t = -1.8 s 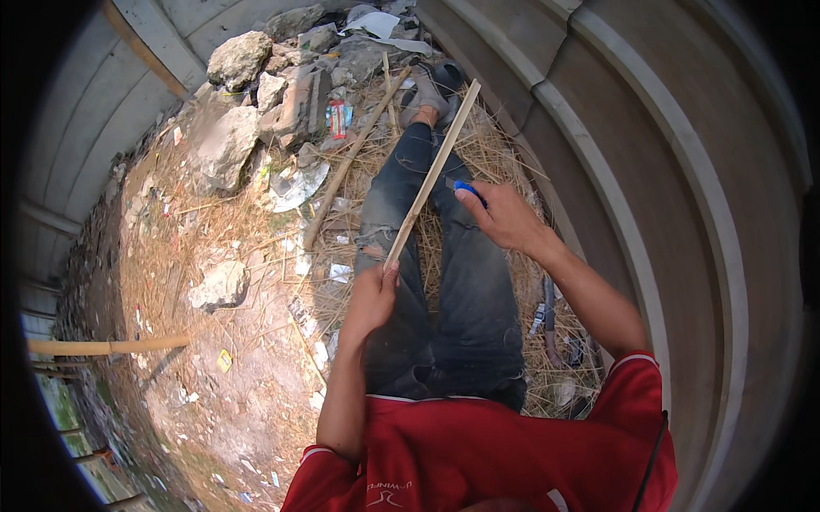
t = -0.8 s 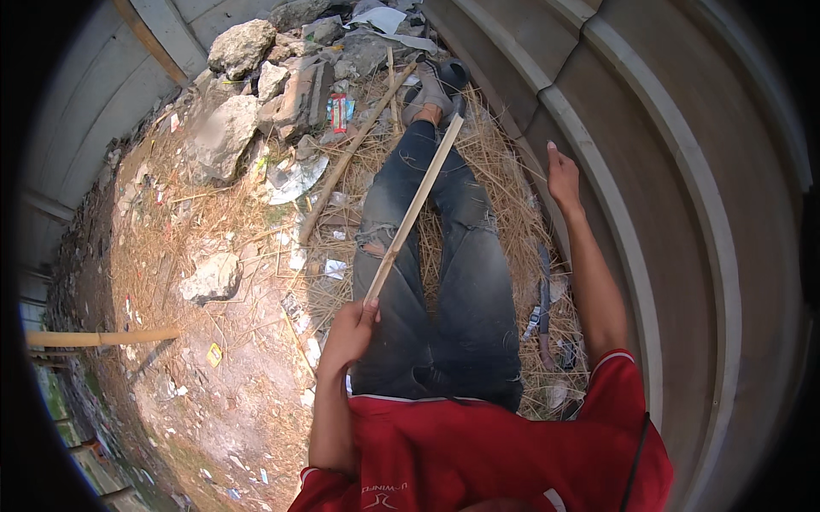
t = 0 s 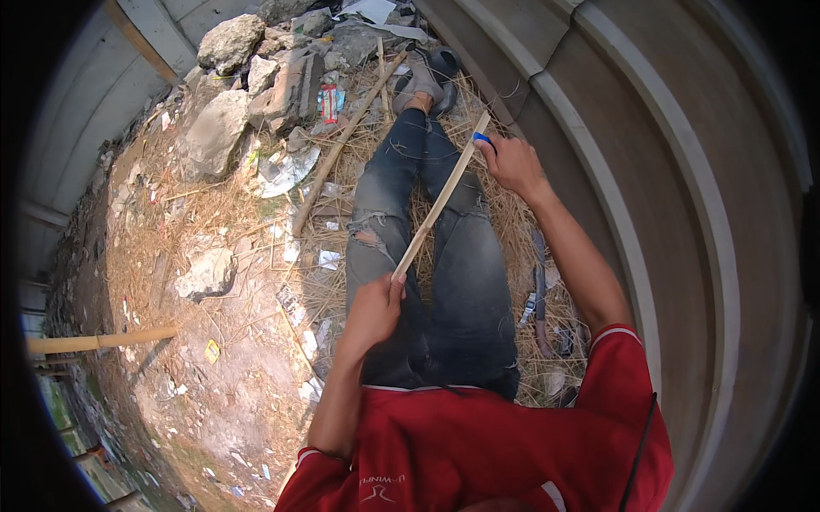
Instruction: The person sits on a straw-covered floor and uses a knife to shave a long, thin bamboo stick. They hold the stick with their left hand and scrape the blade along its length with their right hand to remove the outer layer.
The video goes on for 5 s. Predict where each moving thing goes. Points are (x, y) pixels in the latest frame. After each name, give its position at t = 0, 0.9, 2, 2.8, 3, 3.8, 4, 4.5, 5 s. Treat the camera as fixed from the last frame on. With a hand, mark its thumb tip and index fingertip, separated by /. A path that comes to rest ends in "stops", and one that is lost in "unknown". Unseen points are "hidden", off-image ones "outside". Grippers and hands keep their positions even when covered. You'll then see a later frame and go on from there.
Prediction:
long thin bamboo strip: (429, 221) (416, 217) (400, 212) (387, 249) (354, 264) (362, 249) (383, 213) (371, 257) (388, 165)
blue utility knife: (483, 140) (480, 139) (404, 234) (450, 167) (525, 140) (526, 144) (476, 170) (525, 134) (434, 215)
left hand: (399, 278)/(394, 299) (382, 282)/(382, 299) (381, 249)/(377, 257) (370, 269)/(366, 287) (345, 287)/(345, 305) (346, 283)/(345, 288) (362, 257)/(360, 245) (352, 286)/(350, 266) (378, 221)/(370, 240)
right hand: (478, 142)/(489, 149) (454, 138)/(462, 150) (401, 237)/(419, 234) (453, 169)/(465, 179) (520, 139)/(523, 155) (515, 141)/(518, 158) (468, 173)/(478, 185) (507, 136)/(512, 150) (428, 222)/(447, 214)

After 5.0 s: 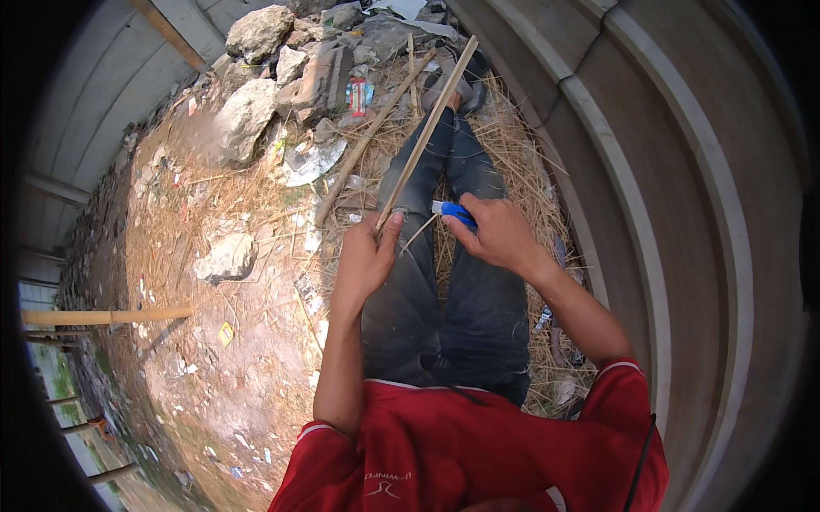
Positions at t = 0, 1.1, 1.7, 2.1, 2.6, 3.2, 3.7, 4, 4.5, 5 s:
long thin bamboo strip: (413, 161) (432, 145) (439, 147) (439, 144) (444, 137) (460, 163) (436, 182) (418, 163) (430, 216) (437, 172)
blue utility knife: (456, 214) (440, 234) (457, 221) (453, 232) (546, 193) (474, 184) (430, 224) (429, 175) (571, 129) (481, 202)
left hand: (400, 217)/(391, 235) (417, 230)/(415, 241) (418, 234)/(415, 243) (422, 240)/(417, 252) (403, 218)/(417, 222) (426, 230)/(430, 211) (407, 237)/(401, 231) (393, 227)/(386, 224) (400, 270)/(399, 269) (411, 241)/(420, 248)
right hand: (449, 220)/(469, 214) (433, 243)/(453, 233) (431, 238)/(437, 224) (426, 249)/(428, 241) (539, 160)/(537, 154) (437, 187)/(438, 183) (446, 226)/(447, 225) (441, 184)/(444, 178) (556, 138)/(562, 143) (481, 219)/(486, 216)

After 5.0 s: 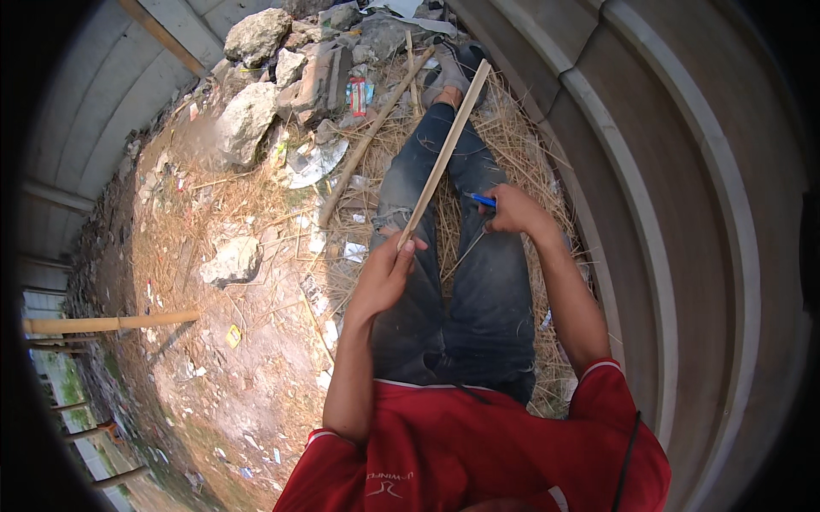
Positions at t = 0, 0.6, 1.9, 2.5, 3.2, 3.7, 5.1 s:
long thin bamboo strip: (437, 172) (443, 172) (417, 167) (423, 232) (432, 172) (433, 169) (439, 208)
blue utility knife: (483, 200) (464, 193) (430, 165) (599, 121) (480, 193) (438, 234) (493, 137)
left hand: (412, 241)/(421, 248) (416, 244)/(425, 256) (401, 226)/(404, 246) (393, 289)/(394, 313) (398, 241)/(406, 267) (406, 234)/(402, 216) (412, 264)/(410, 250)
right hand: (483, 217)/(489, 214) (424, 212)/(437, 192) (448, 159)/(449, 162) (586, 131)/(591, 136) (467, 201)/(479, 209) (434, 244)/(452, 236) (488, 138)/(501, 148)

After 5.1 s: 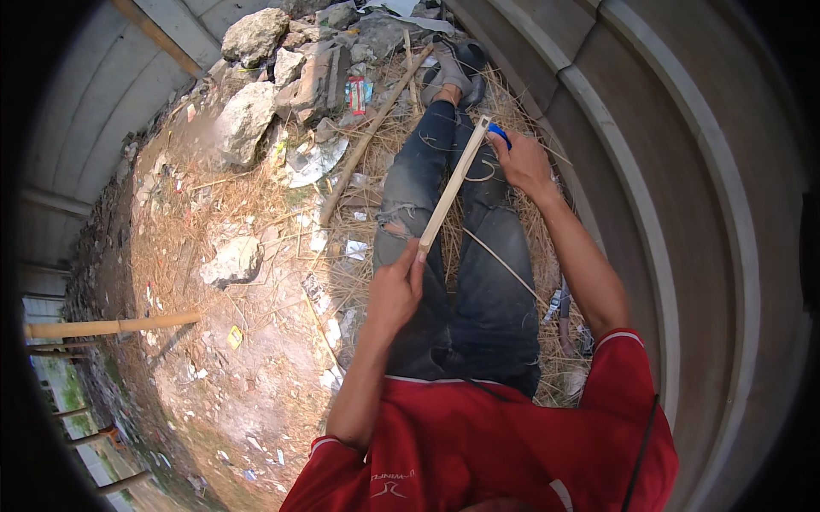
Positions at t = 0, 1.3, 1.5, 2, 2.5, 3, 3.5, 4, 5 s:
long thin bamboo strip: (446, 202) (414, 246) (421, 203) (435, 170) (427, 217) (434, 179) (409, 211) (429, 179) (438, 173)
blue utility knife: (498, 133) (599, 121) (532, 133) (440, 204) (566, 123) (444, 208) (574, 112) (476, 228) (452, 212)
left hand: (420, 258)/(417, 245) (386, 293)/(404, 290) (392, 253)/(412, 250) (404, 224)/(427, 227) (395, 265)/(416, 264) (411, 228)/(410, 216) (387, 274)/(385, 260) (400, 241)/(399, 222) (409, 240)/(415, 227)
right hand: (494, 134)/(506, 144) (594, 118)/(594, 141) (527, 138)/(540, 159) (437, 212)/(457, 203) (562, 122)/(567, 141) (438, 215)/(457, 207) (568, 111)/(575, 131) (478, 252)/(498, 238) (435, 227)/(447, 218)

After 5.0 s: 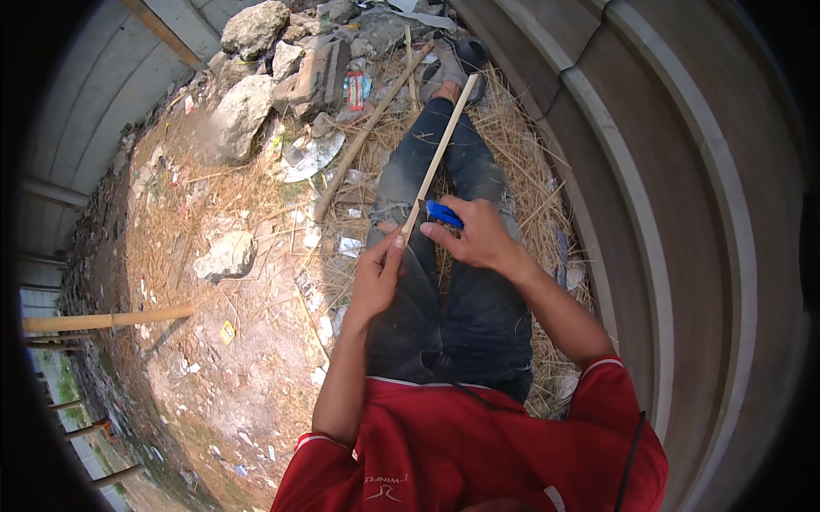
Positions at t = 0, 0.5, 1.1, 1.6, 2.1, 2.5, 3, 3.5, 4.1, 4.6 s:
long thin bamboo strip: (430, 174) (433, 184) (432, 200) (419, 188) (428, 180) (424, 167) (432, 161) (438, 179) (429, 156) (423, 181)
blue utility knife: (443, 214) (430, 235) (456, 185) (480, 164) (435, 233) (435, 199) (451, 173) (510, 118) (447, 157) (469, 171)
left hand: (399, 242)/(407, 229) (401, 246)/(419, 243) (402, 257)/(419, 253) (390, 257)/(395, 249) (399, 248)/(398, 235) (399, 236)/(397, 223) (403, 237)/(404, 225) (405, 250)/(406, 240) (405, 229)/(401, 218) (395, 249)/(392, 236)
right hand: (426, 230)/(439, 219) (426, 236)/(452, 228) (442, 201)/(468, 201) (467, 168)/(486, 180) (428, 244)/(458, 236) (427, 201)/(455, 199) (438, 186)/(466, 175) (496, 114)/(508, 139) (436, 165)/(465, 162) (459, 174)/(480, 185)

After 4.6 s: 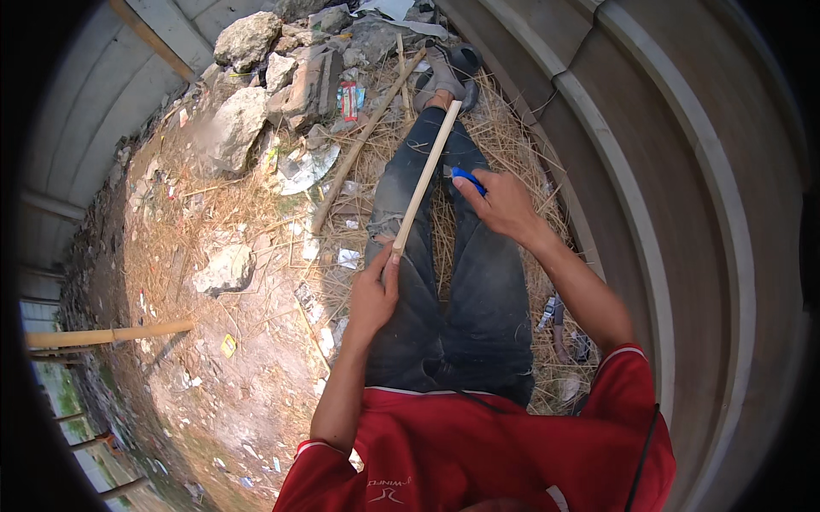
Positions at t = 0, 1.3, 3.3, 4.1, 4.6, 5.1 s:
long thin bamboo strip: (420, 191) (418, 218) (405, 250) (434, 233) (422, 251) (440, 275)
blue utility knife: (466, 179) (493, 167) (471, 189) (495, 176) (494, 198) (533, 231)
left hand: (395, 258)/(391, 246) (399, 276)/(396, 258) (388, 294)/(384, 260) (414, 287)/(418, 270) (408, 284)/(408, 265) (429, 289)/(412, 293)
right hand: (457, 183)/(477, 193) (481, 170)/(499, 183) (460, 198)/(480, 205) (465, 180)/(468, 180) (467, 202)/(470, 208) (539, 224)/(529, 233)

